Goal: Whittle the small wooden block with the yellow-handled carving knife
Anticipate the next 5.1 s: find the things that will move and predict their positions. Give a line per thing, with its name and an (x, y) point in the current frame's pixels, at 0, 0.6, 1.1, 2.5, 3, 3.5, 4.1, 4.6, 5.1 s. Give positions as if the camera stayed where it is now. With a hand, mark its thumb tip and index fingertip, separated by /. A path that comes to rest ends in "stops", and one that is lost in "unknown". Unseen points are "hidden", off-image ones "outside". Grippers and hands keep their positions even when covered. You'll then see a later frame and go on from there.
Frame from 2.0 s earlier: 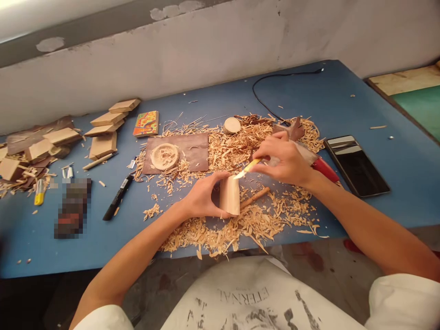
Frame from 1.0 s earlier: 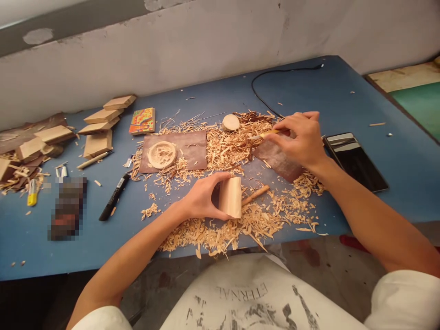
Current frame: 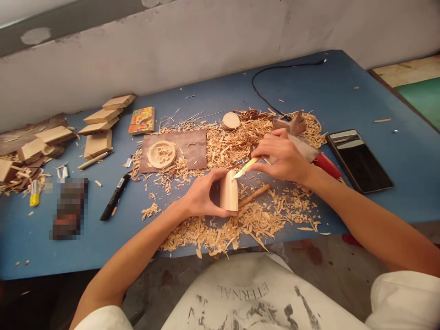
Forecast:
small wooden block: (229, 192) (231, 197) (233, 202) stops
yellow-handled carving knife: (247, 167) (245, 180) (255, 148) (251, 167) (251, 172) (245, 199) (239, 203) stops
left hand: (233, 216)/(231, 175) (231, 219)/(233, 177) (231, 221)/(234, 180) (233, 223)/(235, 168) stops
right hand: (247, 165)/(253, 160) (245, 185)/(250, 176) (252, 153)/(262, 148) (250, 170)/(241, 165) (249, 178)/(239, 170) (248, 207)/(232, 181) (241, 210)/(227, 184) stops

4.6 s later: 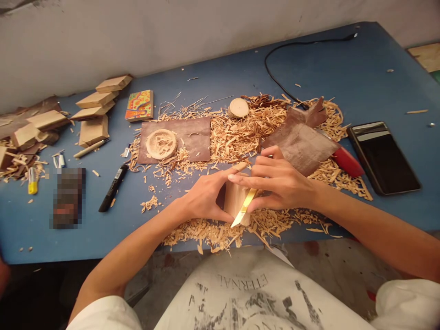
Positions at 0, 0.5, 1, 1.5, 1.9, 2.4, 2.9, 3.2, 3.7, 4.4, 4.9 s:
small wooden block: (236, 199) (236, 199) (236, 191) (234, 186) stops
yellow-handled carving knife: (247, 203) (246, 204) (256, 165) (260, 158) (250, 180) (252, 167) (266, 136) (262, 149) (251, 172) (272, 141) (250, 171)
left hand: (239, 223)/(243, 163) (239, 222)/(244, 162) (240, 219)/(242, 168) (236, 212)/(239, 165) (241, 213)/(238, 166) (241, 211)/(238, 167) (237, 211)/(238, 168) (241, 213)/(238, 168) stops
right hand: (249, 211)/(231, 181) (248, 211)/(231, 183) (253, 168)/(248, 155) (257, 159)/(262, 163) (250, 184)/(257, 173) (253, 169)/(259, 161) (266, 140)/(277, 139) (260, 153)/(269, 151) (249, 178)/(258, 173) (266, 142)/(274, 145) (248, 176)/(257, 168)

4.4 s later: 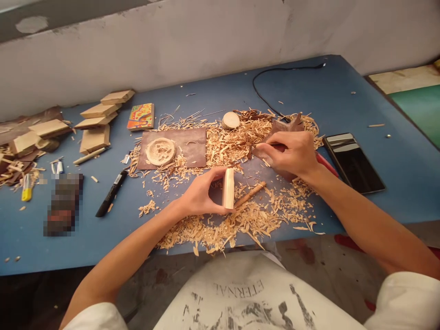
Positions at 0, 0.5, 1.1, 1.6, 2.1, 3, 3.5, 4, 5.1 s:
small wooden block: (229, 188) (229, 189) (229, 193) (204, 174) (209, 176) (211, 180) (211, 181) (213, 180) (209, 182)
yellow-handled carving knife: (260, 148) (241, 174) (257, 144) (248, 159) (237, 167) (242, 170) (242, 176) (243, 184) (238, 171)
left hand: (233, 215)/(232, 172) (234, 215)/(232, 173) (231, 216)/(233, 175) (197, 170)/(223, 156) (201, 174)/(221, 164) (201, 177)/(220, 166) (201, 175)/(223, 165) (205, 176)/(224, 166) (186, 177)/(221, 168)
right hand: (255, 149)/(262, 152) (240, 179)/(248, 172) (254, 146)/(265, 151) (246, 161)/(259, 166) (235, 167)/(245, 171) (241, 179)/(232, 162) (237, 183)/(229, 162) (235, 190)/(227, 165) (239, 174)/(234, 175)

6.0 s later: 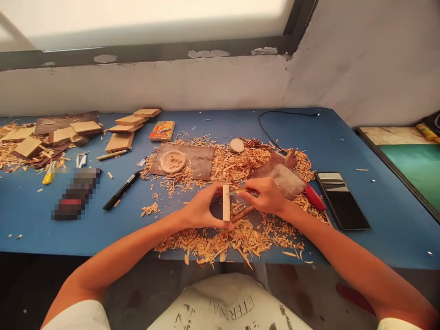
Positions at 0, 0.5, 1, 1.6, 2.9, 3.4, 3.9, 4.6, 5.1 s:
small wooden block: (226, 204) (225, 204) (227, 204) (227, 205) (226, 205) (225, 206) (225, 206) (221, 194) (227, 193)
yellow-handled carving knife: (239, 192) (237, 194) (237, 194) (237, 195) (250, 171) (237, 197) (241, 190) (242, 186) (249, 186)
left hand: (233, 230)/(231, 191) (233, 230)/(230, 191) (232, 231)/(231, 190) (231, 230)/(233, 192) (229, 231)/(232, 191) (230, 233)/(234, 191) (230, 232)/(234, 187) (223, 219)/(221, 170) (223, 217)/(220, 169)
right hand: (237, 193)/(251, 197) (235, 196)/(249, 200) (235, 196)/(247, 200) (237, 197)/(244, 200) (249, 171)/(256, 178) (237, 199)/(246, 201) (237, 196)/(243, 194) (236, 190)/(234, 188) (238, 191)/(242, 190)

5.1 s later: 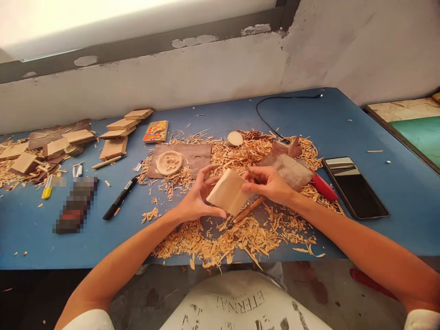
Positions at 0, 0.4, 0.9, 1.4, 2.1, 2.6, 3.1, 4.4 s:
small wooden block: (228, 192) (236, 181) (234, 187) (229, 193) (229, 204) stops
yellow-handled carving knife: (252, 182) (256, 178) (250, 191) (249, 201) (240, 201) (241, 192) (241, 192) (244, 183)
left hand: (225, 218)/(218, 166) (219, 186)/(213, 189) (234, 211)/(228, 182) (231, 215)/(224, 177) (234, 227)/(234, 187) stops
right hand: (240, 188)/(244, 186) (241, 180)/(254, 179) (234, 201)/(244, 191) (238, 213)/(234, 193) (237, 205)/(245, 205) (240, 195)/(250, 194) (240, 194)/(249, 193) (243, 186)/(254, 186)

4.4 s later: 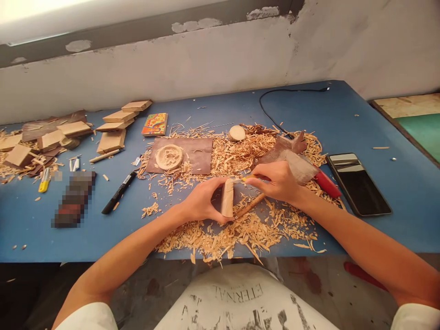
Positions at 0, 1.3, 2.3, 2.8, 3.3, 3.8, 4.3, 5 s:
yellow-handled carving knife: (246, 179) (250, 174) (243, 185) (253, 160) (244, 187) (243, 192) (243, 189) (248, 183)
right hand: (245, 182)/(256, 182) (246, 178)/(255, 177) (241, 188)/(252, 186) (251, 164)/(265, 165) (243, 190)/(254, 186) (243, 195)/(255, 188) (243, 193)/(257, 186) (247, 189)/(259, 180)

